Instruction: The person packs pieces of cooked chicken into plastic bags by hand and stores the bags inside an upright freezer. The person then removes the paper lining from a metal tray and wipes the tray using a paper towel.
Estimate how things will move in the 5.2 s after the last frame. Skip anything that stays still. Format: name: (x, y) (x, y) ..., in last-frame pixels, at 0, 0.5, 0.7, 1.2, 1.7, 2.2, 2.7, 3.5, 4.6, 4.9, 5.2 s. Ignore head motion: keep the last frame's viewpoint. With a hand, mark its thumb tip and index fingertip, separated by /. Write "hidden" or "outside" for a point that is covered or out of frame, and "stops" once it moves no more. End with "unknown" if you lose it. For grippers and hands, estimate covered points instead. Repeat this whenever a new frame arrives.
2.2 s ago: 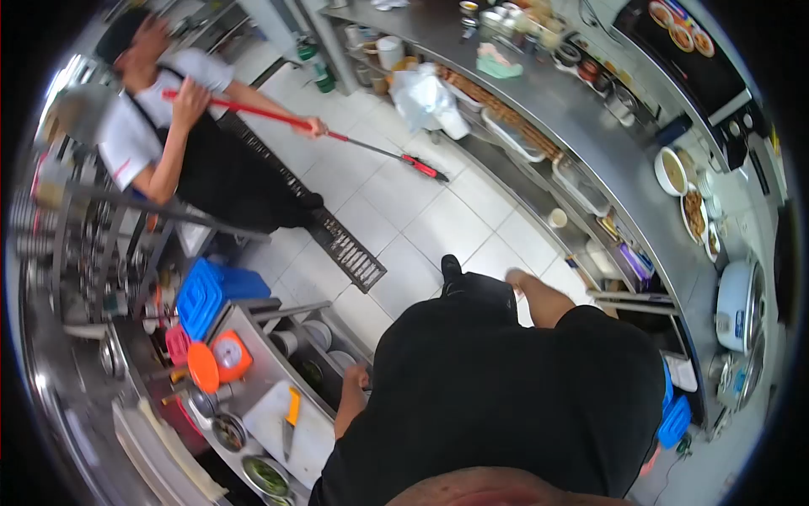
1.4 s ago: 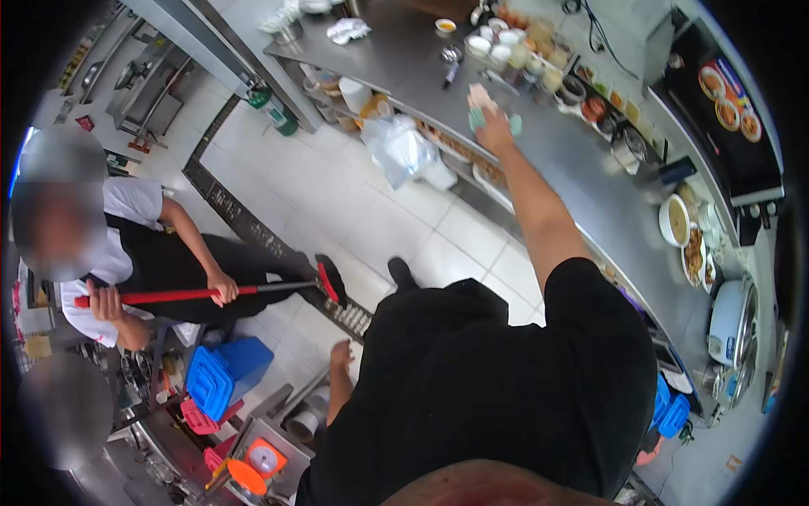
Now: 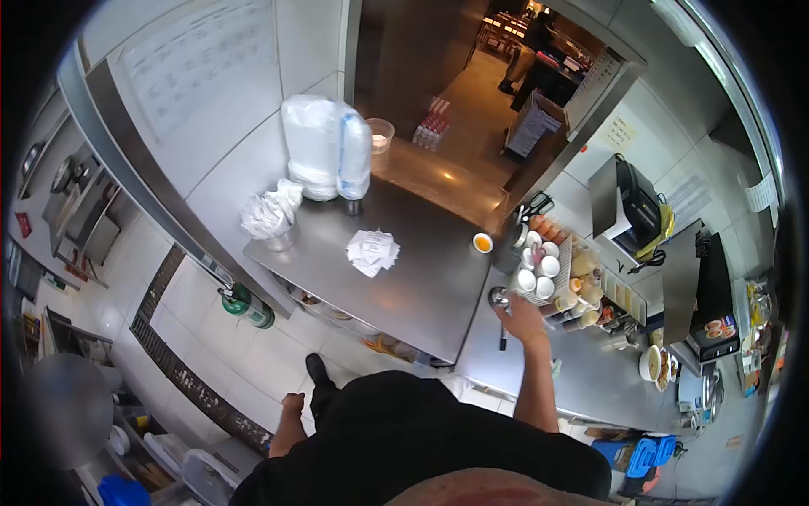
clear plastic bag: hidden hidden hidden hidden (296, 107) (296, 90) (318, 61) (318, 62) outside outside outside
left hand: (304, 392)/(299, 396) (224, 368)/(227, 371) (228, 391)/(232, 395) (263, 413)/(264, 418) (256, 402)/(256, 404) (270, 416)/(270, 418) (264, 413)/(263, 413) (285, 448)/(293, 453) outside outside outside
right hand: (497, 308)/(509, 295) (332, 109)/(342, 93) (318, 103)/(328, 94) (312, 75)/(318, 72) (299, 76)/(307, 74) (301, 47)/(308, 45) outside outside outside outside unknown

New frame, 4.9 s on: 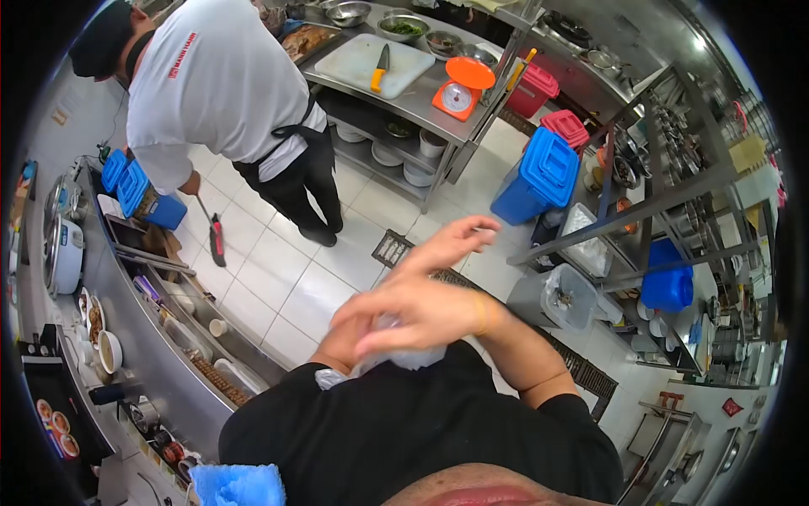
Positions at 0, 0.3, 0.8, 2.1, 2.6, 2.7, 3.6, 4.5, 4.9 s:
clear plastic bag: (402, 354) (468, 176) (388, 105) (319, 80) (329, 70) (329, 69) (277, 20) (206, 63) (216, 92)
small steel bowl: hidden hidden hidden hidden hidden hidden outside (320, 4) outside
left hand: (493, 243)/(499, 232) (458, 150)/(465, 148) (378, 79)/(379, 83) (322, 65)/(322, 66) (334, 65)/(335, 64) (333, 62)/(334, 61) (274, 18)/(277, 18) (199, 59)/(200, 62) (210, 84)/(209, 89)
right hand: (368, 346)/(357, 333) (519, 108)/(511, 110) (427, 80)/(426, 79) (332, 71)/(327, 73) (352, 42)/(350, 44) (355, 37)/(353, 39) (309, 8)/(310, 7) (321, 7)/(326, 7) outside

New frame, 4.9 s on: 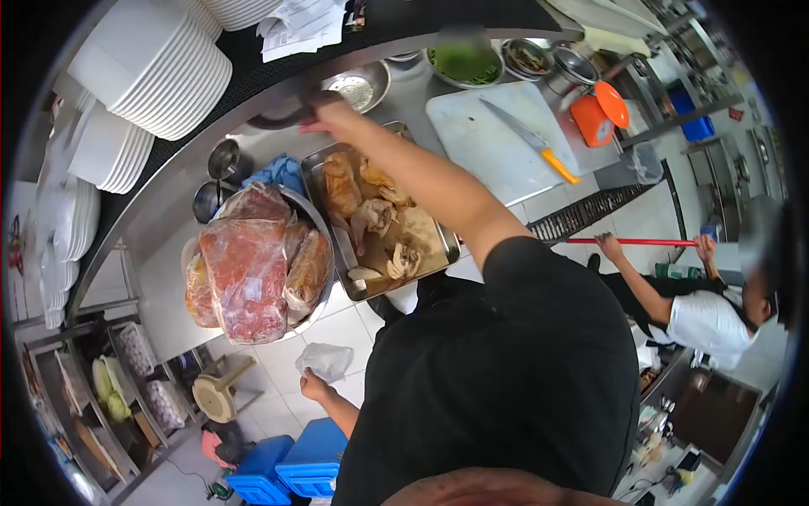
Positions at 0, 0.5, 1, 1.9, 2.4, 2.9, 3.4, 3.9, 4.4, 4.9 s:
clear plastic bag: (325, 361) (320, 340) (305, 358) (316, 401) (310, 390) (285, 387) (325, 390) (482, 284) (576, 188) (541, 147)
small steel bowl: (288, 111) (583, 67) (579, 60) stops
large golden cooked chicken: (383, 183) (383, 183) (383, 183) (383, 183) (389, 172) (390, 163) (425, 155) (528, 216) (580, 166) (577, 135)
left hand: (305, 368)/(308, 370) (308, 357)/(305, 359) (289, 373)/(282, 372) (284, 400)/(281, 389) (290, 404)/(291, 403) (279, 417)/(281, 415) (314, 408)/(321, 415) (474, 268)/(464, 263) (592, 143)/(585, 143) (583, 180)/(576, 178)
right hand: (309, 100)/(303, 101) (570, 60)/(562, 59) (495, 107)/(492, 106) (337, 385)/(322, 377) (376, 169)/(385, 140) (380, 175)/(373, 143) (426, 164)/(450, 131) (559, 235)/(574, 206) (572, 188)/(604, 160) (573, 147)/(593, 145)

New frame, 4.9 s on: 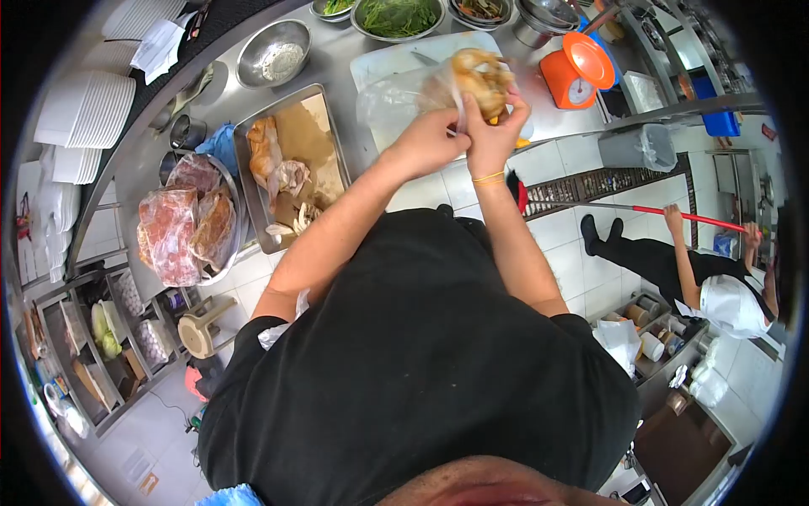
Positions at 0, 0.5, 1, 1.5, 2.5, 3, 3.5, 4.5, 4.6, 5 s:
clear plastic bag: (404, 101) (371, 111) (394, 115) (375, 104) (362, 89) (388, 105) (423, 104) (437, 116) (436, 116) (401, 109)
large golden cooked chicken: (478, 83) (404, 91) (405, 104) (390, 94) (368, 89) (399, 120) (424, 117) (443, 117) (441, 115) (402, 107)
left hand: (468, 138)/(465, 137) (366, 97)/(369, 101) (394, 88)/(381, 82) (423, 63)/(412, 69) (336, 57)/(344, 58) (326, 76)/(331, 81) (427, 86)/(399, 84) (413, 128)/(413, 123) (416, 132)/(405, 116) (355, 151)/(343, 139)
right hand: (466, 98)/(504, 95) (411, 136)/(415, 131) (399, 86)/(417, 91) (379, 105)/(401, 81) (366, 98)/(391, 91) (414, 70)/(419, 62) (444, 68)/(439, 53) (472, 101)/(432, 92) (469, 100)/(431, 92) (404, 82)/(402, 85)

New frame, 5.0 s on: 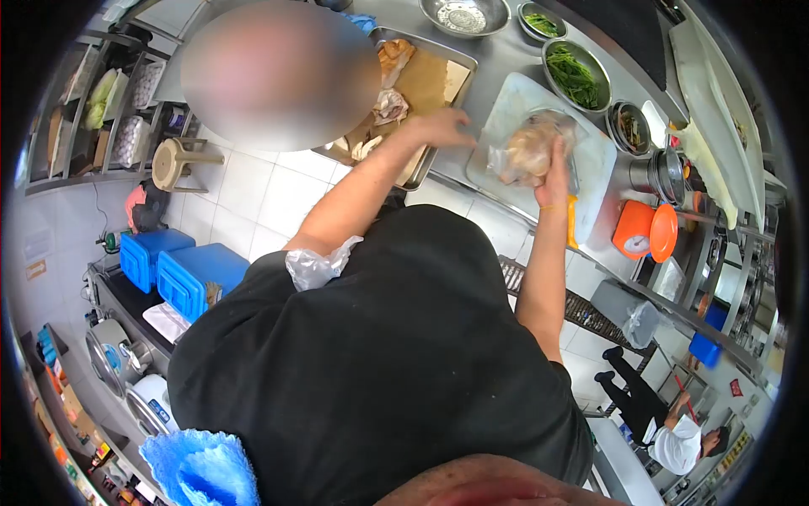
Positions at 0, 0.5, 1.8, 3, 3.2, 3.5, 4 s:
clear plastic bag: (319, 264) (319, 264) (442, 116) (338, 176) (325, 167) (346, 126) (459, 104)
cooked chicken half with leg: (393, 59) (393, 59) (393, 59) (384, 51) (395, 57) (452, 49) (492, 125)
left hand: (470, 142)/(466, 123) (432, 72)/(434, 72) (418, 108)/(416, 111) (267, 169)/(267, 164) (254, 152)/(250, 145) (281, 111)/(281, 105) (460, 64)/(458, 63)
right hand: (557, 136)/(546, 133) (439, 144)/(440, 113) (476, 150)/(500, 110) (365, 56)/(406, 59) (387, 44)/(408, 47) (469, 36)/(452, 29) (494, 119)/(471, 109)

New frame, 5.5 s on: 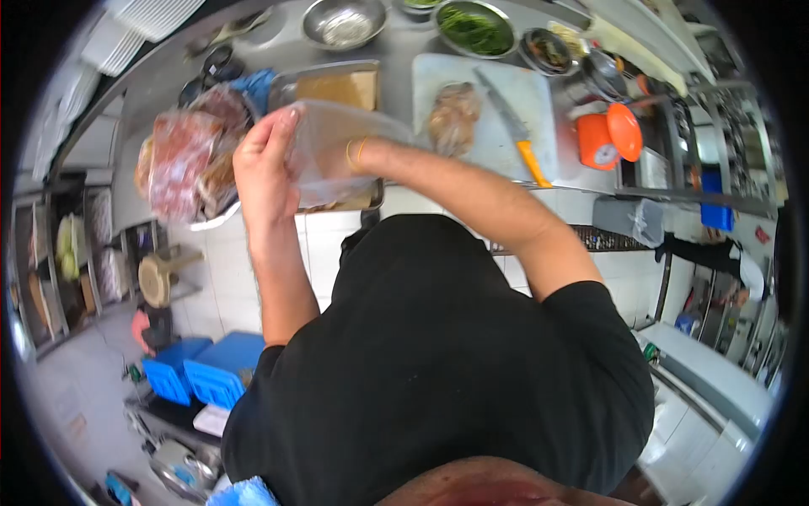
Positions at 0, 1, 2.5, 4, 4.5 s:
clear plastic bag: (335, 152) (219, 281) (260, 203) (231, 222) (214, 306)
cooked chicken half with leg: (322, 162) (236, 273) (261, 215) (250, 222) (233, 293)
pale chicken piece: (311, 145) (311, 145) hidden hidden (229, 294)
bony chicken piece: (327, 188) (327, 188) hidden (262, 207) hidden
left hand: (286, 115)/(296, 109) (143, 258)/(147, 248) (200, 186)/(208, 181) (179, 219)/(184, 218) (149, 320)/(153, 315)
right hand: (304, 173)/(301, 168) (347, 138)/(332, 131) (280, 200)/(270, 190) (250, 227)/(215, 202) (298, 196)/(280, 187)

